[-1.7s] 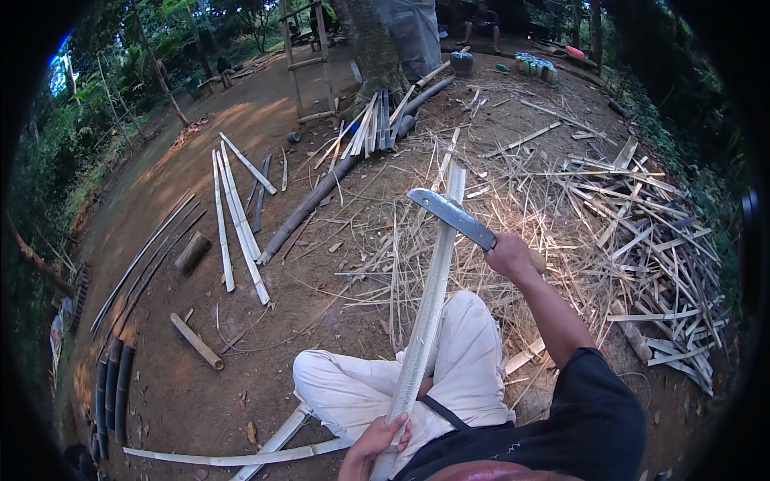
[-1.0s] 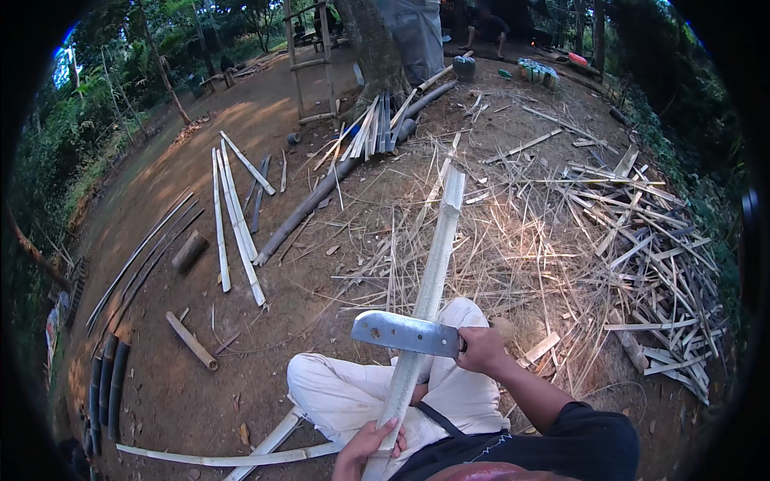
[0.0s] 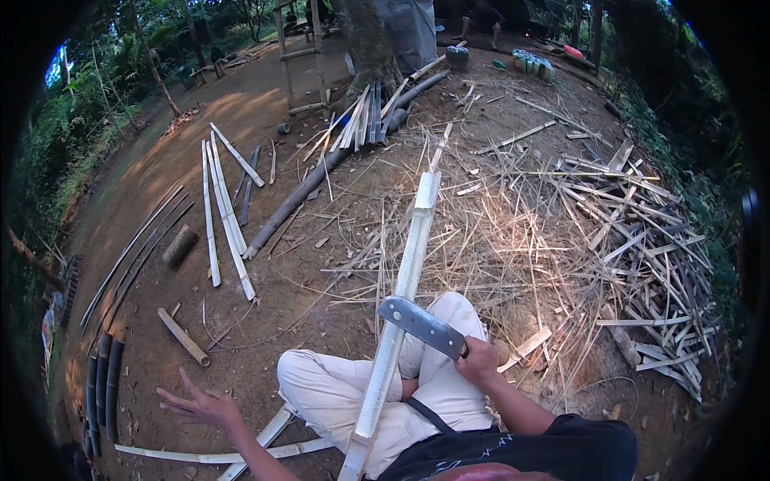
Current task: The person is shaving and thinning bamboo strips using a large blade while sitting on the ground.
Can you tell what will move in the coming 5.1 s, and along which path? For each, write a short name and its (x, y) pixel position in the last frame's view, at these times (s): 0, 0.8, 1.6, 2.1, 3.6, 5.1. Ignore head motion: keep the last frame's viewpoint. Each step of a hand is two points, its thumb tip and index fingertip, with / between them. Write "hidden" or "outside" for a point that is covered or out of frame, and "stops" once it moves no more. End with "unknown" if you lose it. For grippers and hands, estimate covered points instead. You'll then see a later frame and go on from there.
large steel machete with wooden handle: (436, 333) (434, 333) (418, 299) (415, 316) (419, 352) (409, 307)
long split bamboo strip, pale inside and dark outside: (392, 339) (391, 343) (405, 356) (405, 352) (404, 347) (394, 366)
left hand: (206, 397)/(184, 371) (385, 362)/(387, 366) (399, 392)/(405, 406) (398, 386)/(405, 402) (389, 425)/(393, 437) (388, 420)/(394, 430)
right hand: (457, 352)/(466, 349) (455, 351)/(464, 348) (460, 299)/(462, 292) (457, 320)/(460, 311) (457, 326)/(459, 318) (451, 307)/(454, 298)

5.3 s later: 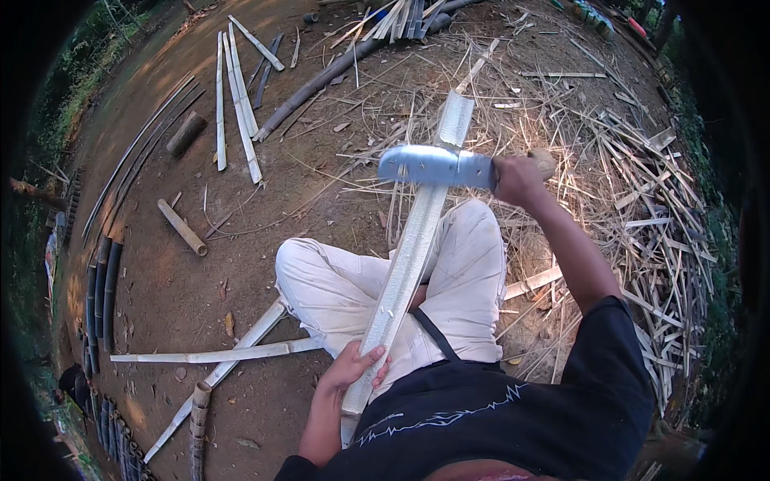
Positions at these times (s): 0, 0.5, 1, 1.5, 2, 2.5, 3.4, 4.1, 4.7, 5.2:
large steel machete with wooden handle: (457, 168) (487, 102) (434, 258) (411, 287) (463, 166) (453, 160) (456, 206) (478, 192) (482, 144) (411, 263)
long split bamboo strip, pale inside and dark outside: (404, 272) (409, 266) (396, 276) (395, 260) (393, 273) (396, 258) (362, 235) (378, 343) (368, 293) (385, 299)
left hand: (386, 336)/(388, 348) (387, 348)/(390, 356) (377, 336)/(384, 345) (372, 335)/(380, 343) (376, 332)/(381, 342) (372, 343)/(378, 349) (368, 248)/(370, 251) (361, 289)/(366, 311) (355, 300)/(368, 325) (378, 284)/(392, 300)
right hand: (479, 207)/(482, 194) (505, 139)/(516, 143) (465, 271)/(474, 266) (452, 294)/(457, 283) (494, 199)/(497, 194) (489, 182)/(493, 175) (428, 220)/(425, 234) (436, 211)/(433, 205) (437, 189)/(451, 194) (445, 285)/(453, 281)

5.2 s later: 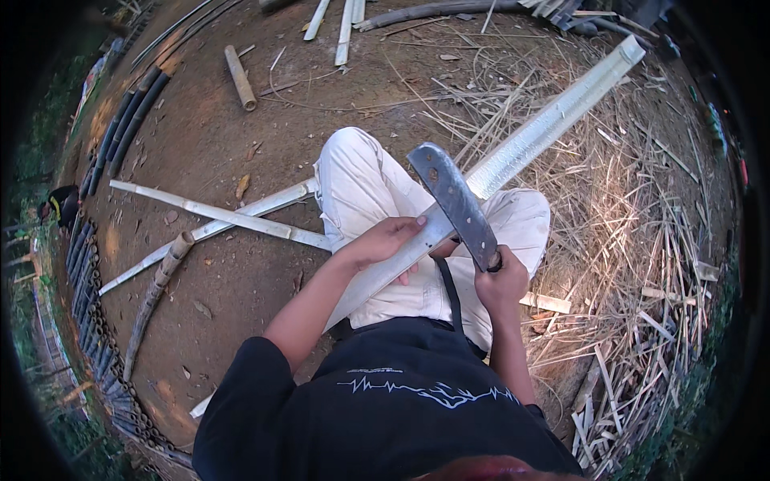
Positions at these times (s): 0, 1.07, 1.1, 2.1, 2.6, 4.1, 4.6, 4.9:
large steel machete with wooden handle: (464, 216) (567, 171) (568, 168) (459, 221) (522, 229) (472, 214) (477, 232) (548, 155)
long split bamboo strip, pale inside and dark outside: (423, 236) (446, 223) (444, 222) (431, 203) (421, 201) (431, 225) (426, 228) (417, 237)
left hand: (427, 217)/(428, 240) (434, 222)/(427, 238) (432, 223)/(426, 238) (438, 168)/(444, 200) (428, 225)/(402, 179) (414, 250)/(407, 216) (385, 277)/(378, 245) (362, 295)/(353, 262)
right hand: (484, 257)/(492, 258) (521, 174)/(528, 185) (520, 173)/(527, 184) (479, 268)/(490, 262) (512, 257)/(518, 271) (520, 230)/(527, 225) (527, 234)/(533, 227) (573, 194)/(579, 193)

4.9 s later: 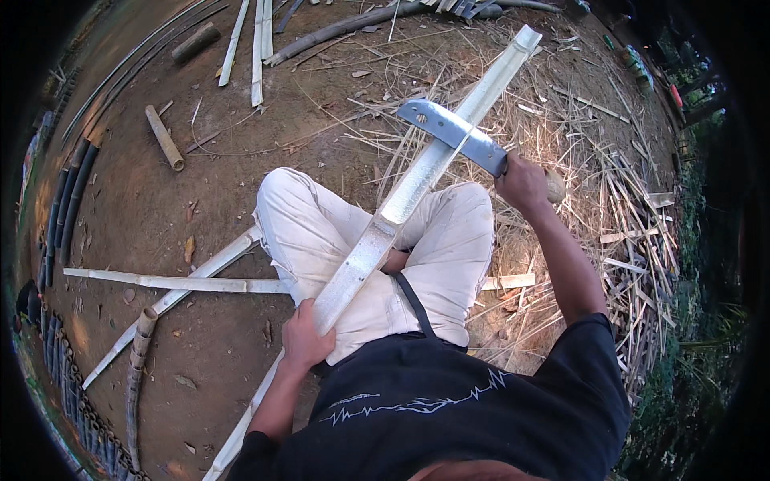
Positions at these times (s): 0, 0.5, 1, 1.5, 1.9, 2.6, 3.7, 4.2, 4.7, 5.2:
large steel machete with wooden handle: (469, 142) (487, 125) (514, 96) (465, 195) (444, 195) (439, 203) (451, 193) (470, 161) (454, 164) (435, 201)
long split bamboo strip, pale inside and dark outside: (365, 259) (357, 251) (363, 230) (365, 224) (361, 187) (364, 181) (363, 185) (400, 205) (391, 226) (388, 231)
left hand: (331, 330)/(312, 301) (303, 357)/(287, 333) (289, 366)/(275, 345) (302, 346)/(301, 322) (308, 285)/(330, 271) (284, 329)/(303, 318) (370, 184)/(375, 196) (379, 265)/(371, 271) (367, 294)/(358, 298) (368, 297)/(355, 301)
right hand: (503, 172)/(509, 168) (517, 150)/(522, 144) (526, 129)/(532, 131) (472, 220)/(480, 221) (460, 225)/(468, 220) (457, 226)/(462, 222) (467, 222)/(472, 221) (497, 198)/(502, 197) (493, 184)/(497, 181) (483, 193)/(486, 181)

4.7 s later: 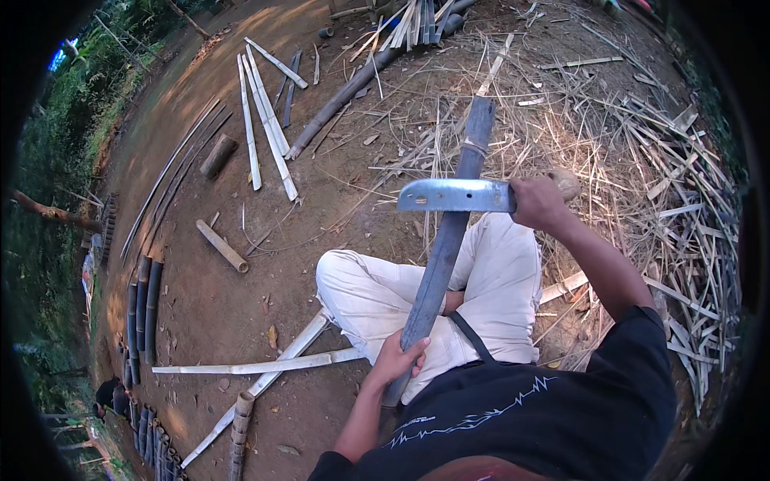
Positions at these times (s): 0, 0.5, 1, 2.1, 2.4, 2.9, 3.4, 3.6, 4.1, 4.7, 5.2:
large steel machete with wooden handle: (475, 196) (471, 237) (471, 225) (505, 131) (476, 184) (499, 137) (496, 206) (497, 184) (505, 176) (564, 256) (449, 274)
long split bamboo strip, pale inside and dark outside: (437, 274) (435, 280) (432, 283) (431, 283) (428, 287) (431, 287) (429, 285) (428, 285) (428, 283) (422, 274) (437, 282)
left hand: (430, 341)/(425, 346) (432, 343)/(422, 349) (432, 354)/(417, 357) (428, 354)/(415, 356) (429, 355)/(415, 358) (431, 355)/(419, 360) (427, 355)/(415, 358) (427, 356)/(414, 358) (425, 360)/(413, 359) (396, 320)/(415, 346) (422, 334)/(413, 345)
right hand: (517, 199)/(520, 195) (511, 212)/(510, 199) (505, 208)/(505, 196) (522, 167)/(529, 165) (513, 190)/(515, 183) (525, 174)/(532, 173) (524, 209)/(530, 202) (524, 204)/(530, 197) (529, 199)/(533, 193) (546, 273)/(548, 282) (496, 274)/(496, 261)

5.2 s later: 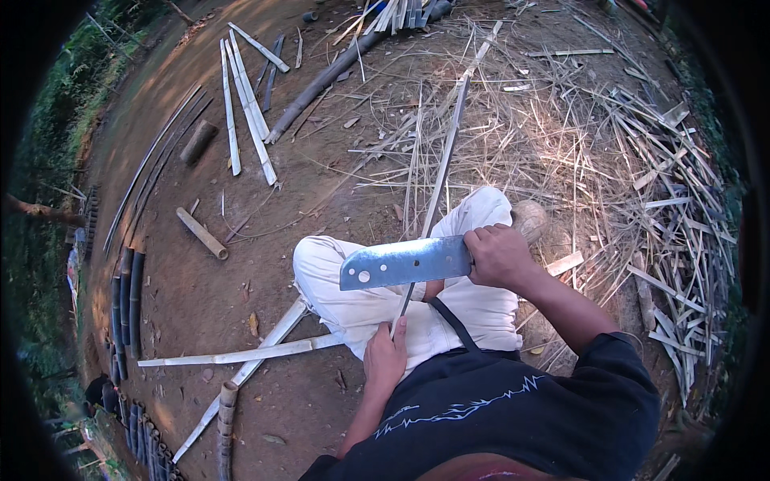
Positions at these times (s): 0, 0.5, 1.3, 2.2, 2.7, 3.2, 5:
large steel machete with wooden handle: (428, 259) (461, 198) (480, 122) (496, 87) (444, 225) (450, 148) (492, 112)
long split bamboo strip, pale inside and dark outside: (416, 267) (417, 266) (421, 260) (417, 266) (390, 269) (396, 269) (389, 275)
left hand: (402, 320)/(393, 331) (403, 323)/(394, 331) (408, 326)/(392, 335) (407, 324)/(396, 336) (360, 305)/(381, 341) (364, 317)/(379, 353) (366, 305)/(383, 343)
right hand: (477, 259)/(477, 245) (500, 187)/(505, 181) (516, 155)/(523, 154) (519, 119)/(528, 119) (478, 230)/(483, 221) (482, 176)/(486, 167) (507, 139)/(514, 145)

